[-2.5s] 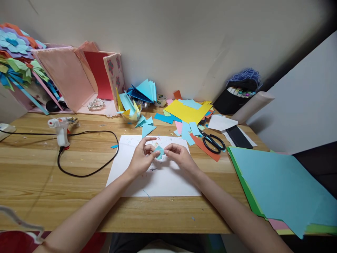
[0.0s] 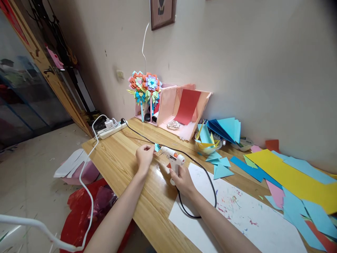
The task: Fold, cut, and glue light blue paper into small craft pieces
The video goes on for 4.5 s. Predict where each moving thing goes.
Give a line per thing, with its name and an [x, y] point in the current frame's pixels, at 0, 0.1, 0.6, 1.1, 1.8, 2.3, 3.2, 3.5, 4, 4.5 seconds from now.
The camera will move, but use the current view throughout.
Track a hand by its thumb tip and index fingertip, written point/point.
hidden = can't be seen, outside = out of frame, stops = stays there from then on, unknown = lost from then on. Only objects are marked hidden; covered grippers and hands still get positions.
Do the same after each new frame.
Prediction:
small folded light blue paper piece: [157, 148] [158, 148] [155, 146] [151, 145] [157, 147] [157, 147] [157, 147] [157, 147] [155, 146] [150, 142]
white hot glue gun: [174, 158] [175, 158] [177, 157] [178, 152] [174, 156] [174, 157] [174, 157] [174, 157] [173, 157] [168, 146]
left hand: [154, 146]/[155, 149] [155, 146]/[155, 148] [151, 145]/[152, 147] [147, 144]/[149, 147] [154, 146]/[155, 148] [155, 146]/[156, 149] [155, 146]/[156, 148] [155, 146]/[156, 148] [153, 144]/[154, 147] [146, 140]/[146, 143]
right hand: [171, 169]/[168, 169] [170, 169]/[168, 170] [171, 166]/[169, 169] [173, 166]/[170, 161] [169, 169]/[169, 171] [169, 170]/[170, 175] [169, 170]/[169, 172] [169, 170]/[171, 175] [169, 170]/[170, 175] [168, 154]/[168, 151]

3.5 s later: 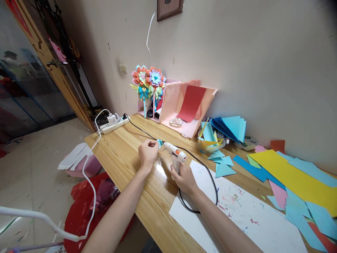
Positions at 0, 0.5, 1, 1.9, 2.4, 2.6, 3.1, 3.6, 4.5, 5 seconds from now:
small folded light blue paper piece: [160, 143] [157, 142] [152, 138] [151, 135] [153, 136] [154, 137] stops
white hot glue gun: [176, 153] [176, 153] [171, 142] [177, 136] [168, 140] stops
long translucent glue stick: hidden hidden hidden hidden hidden hidden [185, 130] [178, 153] [178, 157] [186, 142]
left hand: [157, 142]/[158, 144] [155, 140]/[156, 143] [149, 136]/[148, 139] [147, 135]/[147, 137] [149, 136]/[149, 138] [150, 137]/[150, 139] stops
right hand: [171, 166]/[173, 171] [170, 166]/[172, 171] [170, 150]/[170, 148] [180, 134]/[178, 136] [184, 134]/[181, 132] [185, 132]/[182, 134] [187, 141]/[183, 139] [185, 182]/[180, 180] [185, 187]/[179, 185] [194, 154]/[191, 150]

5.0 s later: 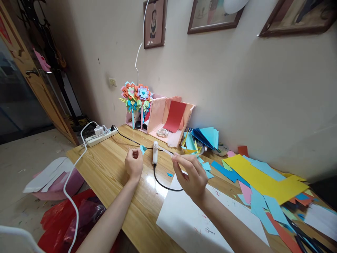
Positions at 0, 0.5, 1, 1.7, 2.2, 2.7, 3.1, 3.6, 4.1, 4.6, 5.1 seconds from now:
small folded light blue paper piece: [143, 150] [143, 149] [143, 150] [142, 151] [148, 154] [149, 155] [149, 155] [149, 154] [148, 153] [143, 150] [151, 153]
white hot glue gun: [155, 152] [155, 152] [155, 152] [169, 151] [167, 163] [167, 163] [167, 163] [167, 162] [167, 162] [166, 157] [158, 145]
long translucent glue stick: [167, 152] [156, 154] [159, 154] [203, 158] [212, 186] [210, 186] [210, 186] [209, 186] [209, 186] [204, 178] [166, 147]
left hand: [140, 149]/[140, 152] [140, 149]/[140, 152] [139, 149]/[139, 152] [140, 151]/[140, 154] [145, 154]/[145, 157] [146, 154]/[147, 158] [146, 154]/[147, 158] [147, 153]/[147, 157] [146, 152]/[146, 156] [140, 150]/[140, 153] [148, 153]/[148, 156]
right hand: [174, 162]/[171, 158] [161, 168]/[152, 164] [161, 165]/[165, 152] [166, 157]/[164, 159] [164, 173]/[162, 176] [164, 173]/[164, 179] [164, 173]/[165, 180] [164, 173]/[166, 180] [163, 173]/[164, 179] [163, 164]/[161, 166] [157, 151]/[158, 151]

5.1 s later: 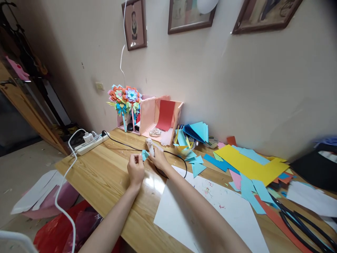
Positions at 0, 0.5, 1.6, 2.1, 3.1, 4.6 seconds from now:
small folded light blue paper piece: [144, 155] [166, 171] [169, 172] [168, 167] [163, 164] [139, 155]
white hot glue gun: [151, 146] [152, 148] [152, 148] [152, 148] [152, 148] [157, 161]
long translucent glue stick: [159, 148] [158, 147] [158, 147] [158, 147] [158, 147] [195, 166]
left hand: [141, 156]/[141, 158] [163, 167]/[162, 171] [168, 169]/[166, 173] [170, 171]/[167, 172] [160, 164]/[158, 166] [137, 156]/[137, 155]
right hand: [151, 153]/[151, 152] [172, 171]/[168, 171] [170, 173]/[170, 176] [171, 169]/[168, 170] [168, 165]/[167, 164] [157, 172]/[156, 173]

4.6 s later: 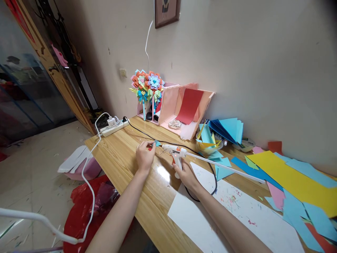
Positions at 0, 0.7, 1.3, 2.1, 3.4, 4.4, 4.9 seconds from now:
small folded light blue paper piece: [157, 143] [158, 144] [158, 144] [158, 144] [163, 146] [178, 156] [179, 158]
white hot glue gun: [176, 153] [176, 152] [177, 153] [176, 153] [171, 141] stops
long translucent glue stick: [224, 167] [224, 167] [225, 169] [225, 169] [182, 143] stops
left hand: [154, 144]/[155, 144] [156, 144]/[156, 145] [156, 145]/[157, 146] [156, 145]/[157, 146] [163, 146]/[160, 145] [177, 158]/[174, 155] [178, 161]/[175, 159]
right hand: [174, 164]/[173, 165] [174, 164]/[174, 167] [176, 163]/[175, 167] [175, 166]/[174, 167] [171, 150]/[172, 146] [180, 160]/[179, 161] [181, 160]/[181, 165]

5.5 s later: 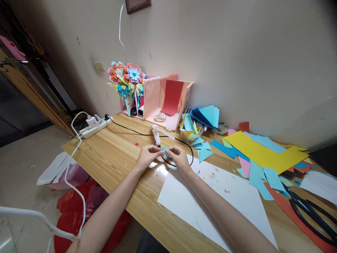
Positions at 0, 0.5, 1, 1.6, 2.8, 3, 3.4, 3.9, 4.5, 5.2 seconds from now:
left hand: [166, 153]/[163, 151] [161, 145]/[160, 144] [162, 149]/[162, 148] [164, 153]/[160, 146] [159, 146]/[159, 149] [167, 155]/[165, 155] [166, 152]/[164, 152] stops
right hand: [166, 150]/[168, 153] [169, 148]/[169, 148] [169, 149]/[165, 146] [165, 152]/[166, 153] [168, 149]/[168, 149] [166, 150]/[164, 151] [163, 153]/[164, 156] [166, 150]/[165, 152] stops

